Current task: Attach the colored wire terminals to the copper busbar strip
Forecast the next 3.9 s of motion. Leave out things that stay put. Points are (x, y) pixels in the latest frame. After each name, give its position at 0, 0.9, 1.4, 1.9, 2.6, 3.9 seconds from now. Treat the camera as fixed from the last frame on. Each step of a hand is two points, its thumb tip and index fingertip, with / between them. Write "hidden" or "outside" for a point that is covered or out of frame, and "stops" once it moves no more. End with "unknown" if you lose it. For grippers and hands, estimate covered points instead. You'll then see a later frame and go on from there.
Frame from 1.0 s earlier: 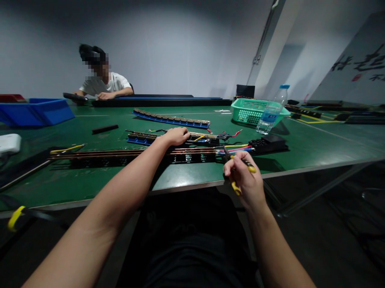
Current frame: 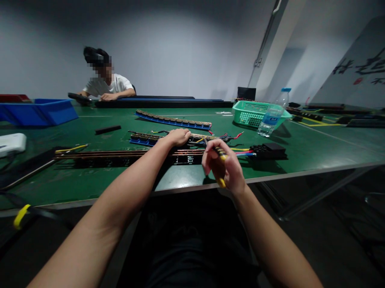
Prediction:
yellow and black pliers: (215, 155) (201, 152) (214, 135) (211, 139) (193, 152) (227, 148)
right hand: (225, 157)/(208, 153) (196, 159)/(191, 153) (213, 136)/(212, 123) (209, 140)/(206, 129) (186, 158)/(181, 152) (219, 150)/(218, 144)

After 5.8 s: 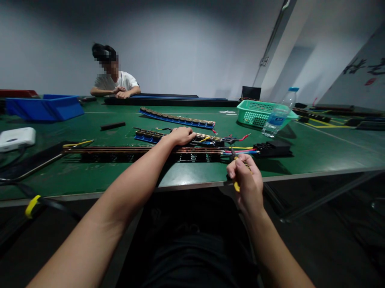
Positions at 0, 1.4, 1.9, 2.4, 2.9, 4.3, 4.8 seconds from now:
yellow and black pliers: (237, 166) (215, 137) (203, 149) (210, 141) (216, 139) (245, 153) (258, 165)
right hand: (236, 159)/(240, 162) (215, 136)/(211, 121) (195, 153)/(191, 142) (205, 140)/(204, 131) (211, 144)/(212, 129) (241, 162)/(245, 141) (266, 178)/(265, 152)

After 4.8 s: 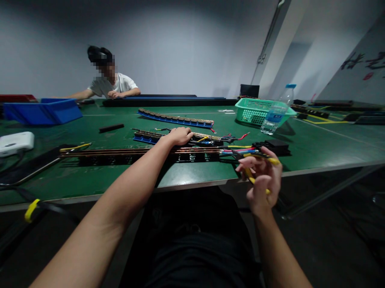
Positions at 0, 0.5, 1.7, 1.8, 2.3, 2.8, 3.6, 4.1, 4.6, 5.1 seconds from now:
yellow and black pliers: (256, 162) (227, 165) (232, 163) (229, 149) (197, 153) (217, 143) (210, 141) (194, 151) (249, 142) (240, 144)
right hand: (265, 175)/(263, 150) (218, 176)/(213, 160) (225, 174)/(239, 154) (223, 159)/(234, 139) (191, 156)/(186, 148) (220, 142)/(217, 133) (206, 142)/(205, 131) (186, 161)/(183, 152) (250, 148)/(259, 131) (237, 144)/(238, 133)

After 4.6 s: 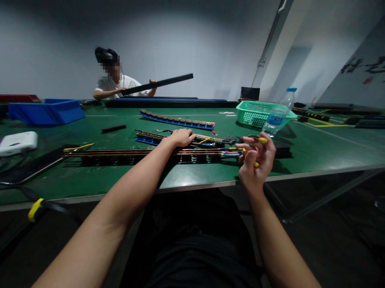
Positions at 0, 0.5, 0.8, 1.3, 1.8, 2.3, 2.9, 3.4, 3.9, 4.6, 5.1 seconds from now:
yellow and black pliers: (251, 145) (242, 147) (228, 151) (253, 147) (266, 167) (241, 164) (239, 173) (243, 169) (232, 181) (238, 185) (228, 146)
left hand: (196, 135)/(192, 137) (196, 135)/(192, 136) (196, 135)/(192, 136) (196, 135)/(192, 137) (196, 136)/(193, 137) (196, 135)/(192, 137) (196, 136)/(192, 137) (196, 135)/(193, 137) (196, 136)/(193, 137) (194, 134)/(192, 137) (191, 127)/(188, 135)
right hand: (252, 150)/(261, 134) (238, 146)/(239, 136) (222, 156)/(220, 149) (265, 142)/(264, 140) (271, 176)/(282, 165) (235, 171)/(238, 154) (227, 184)/(231, 166) (257, 153)/(248, 162) (213, 183)/(230, 164) (225, 199)/(237, 186) (230, 148)/(228, 134)

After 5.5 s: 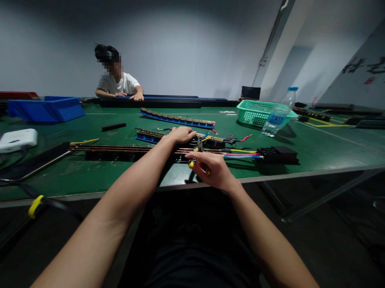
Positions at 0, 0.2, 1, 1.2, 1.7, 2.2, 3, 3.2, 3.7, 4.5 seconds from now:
yellow and black pliers: (197, 155) (211, 147) (219, 140) (215, 141) (215, 141) (204, 150) (249, 141) (236, 146) (230, 149) (246, 158)
right hand: (194, 164)/(187, 156) (207, 150)/(205, 141) (224, 139)/(220, 132) (216, 143)/(214, 132) (216, 143)/(213, 132) (197, 155)/(196, 147) (247, 141)/(251, 130) (230, 146)/(230, 136) (223, 151)/(221, 143) (229, 163)/(250, 143)

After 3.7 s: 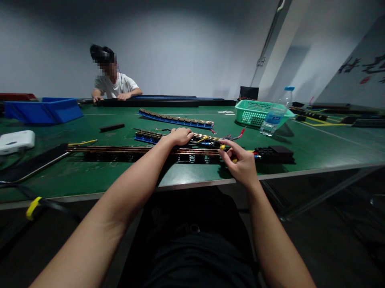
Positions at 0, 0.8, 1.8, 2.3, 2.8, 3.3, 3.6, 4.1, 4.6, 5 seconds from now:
yellow and black pliers: (227, 149) (243, 157) (224, 173) (225, 175) (234, 171) (231, 184) (227, 179) (209, 158) (228, 141) (214, 144)
left hand: (194, 133)/(191, 136) (195, 133)/(195, 135) (190, 139)/(196, 134) (191, 139)/(195, 134) (189, 138)/(195, 134) (192, 138)/(197, 134) (195, 140)/(197, 135) (195, 140)/(198, 133) stops
right hand: (221, 151)/(219, 142) (227, 162)/(247, 143) (215, 183)/(213, 164) (212, 194)/(213, 171) (232, 168)/(238, 169) (210, 199)/(219, 176) (203, 203)/(217, 161) (209, 155)/(205, 145) (240, 136)/(230, 126) (213, 143)/(211, 136)

